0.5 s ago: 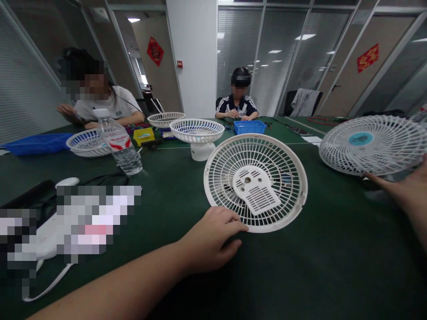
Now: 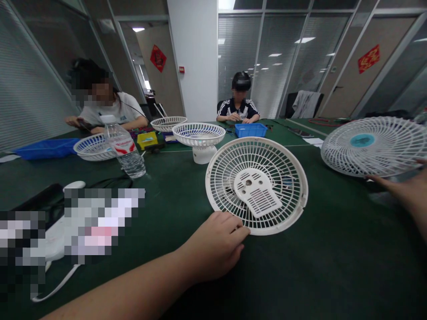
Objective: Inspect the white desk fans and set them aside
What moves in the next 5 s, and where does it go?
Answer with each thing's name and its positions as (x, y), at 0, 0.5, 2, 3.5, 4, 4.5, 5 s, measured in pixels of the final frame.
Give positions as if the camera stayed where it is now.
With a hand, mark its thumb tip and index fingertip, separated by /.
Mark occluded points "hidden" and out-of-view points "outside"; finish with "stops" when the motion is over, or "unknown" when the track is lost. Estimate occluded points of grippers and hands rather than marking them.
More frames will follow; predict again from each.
white spiral fan cover with blue center: (375, 145) hidden hidden (295, 165) (300, 163) (308, 135) (256, 175)
left hand: (241, 249)/(251, 236) (249, 266)/(244, 226) (250, 265)/(244, 219) (250, 262)/(240, 217) (248, 261)/(240, 218) (243, 257)/(238, 216) (241, 251)/(247, 219)

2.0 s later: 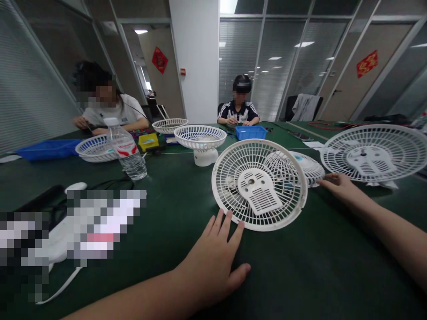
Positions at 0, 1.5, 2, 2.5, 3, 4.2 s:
white spiral fan cover with blue center: hidden (295, 168) (299, 167) (309, 140) (257, 180) (258, 183)
left hand: (252, 269)/(245, 223) (251, 267)/(241, 221) (249, 266)/(241, 222) (245, 261)/(239, 220) (242, 256)/(248, 223) (238, 248)/(242, 232)

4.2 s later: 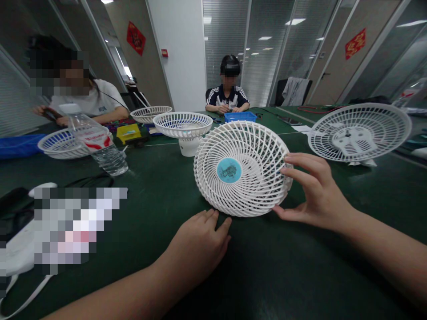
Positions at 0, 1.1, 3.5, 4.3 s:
white desk fan body with rear grille: (358, 134) (358, 134) (265, 123) (268, 121)
left hand: (225, 236)/(230, 220) (225, 233)/(228, 224) (202, 187)/(197, 174) (202, 187)/(196, 175)
right hand: (275, 204)/(282, 170) (277, 205)/(285, 171) (275, 151)/(276, 146) (258, 220)/(248, 192)

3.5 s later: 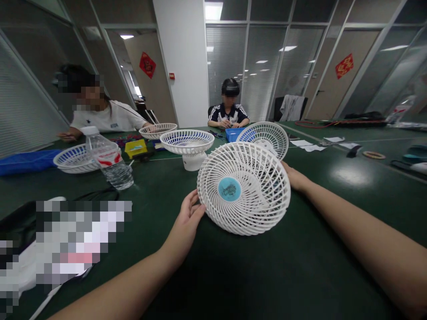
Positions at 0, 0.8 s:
right hand: (275, 166)/(276, 161) (260, 238)/(249, 208)

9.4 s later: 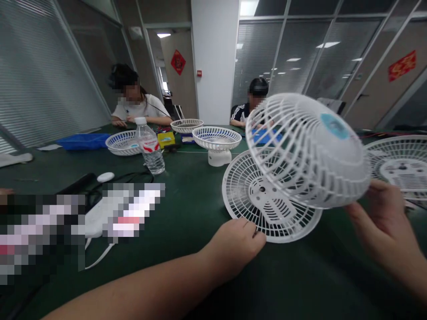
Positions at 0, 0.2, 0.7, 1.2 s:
white spiral fan cover with blue center: hidden (279, 179) (271, 181) (270, 191)
left hand: (252, 242)/(254, 243) (250, 242)/(255, 242) (255, 241)/(255, 244) (223, 188)/(224, 182)

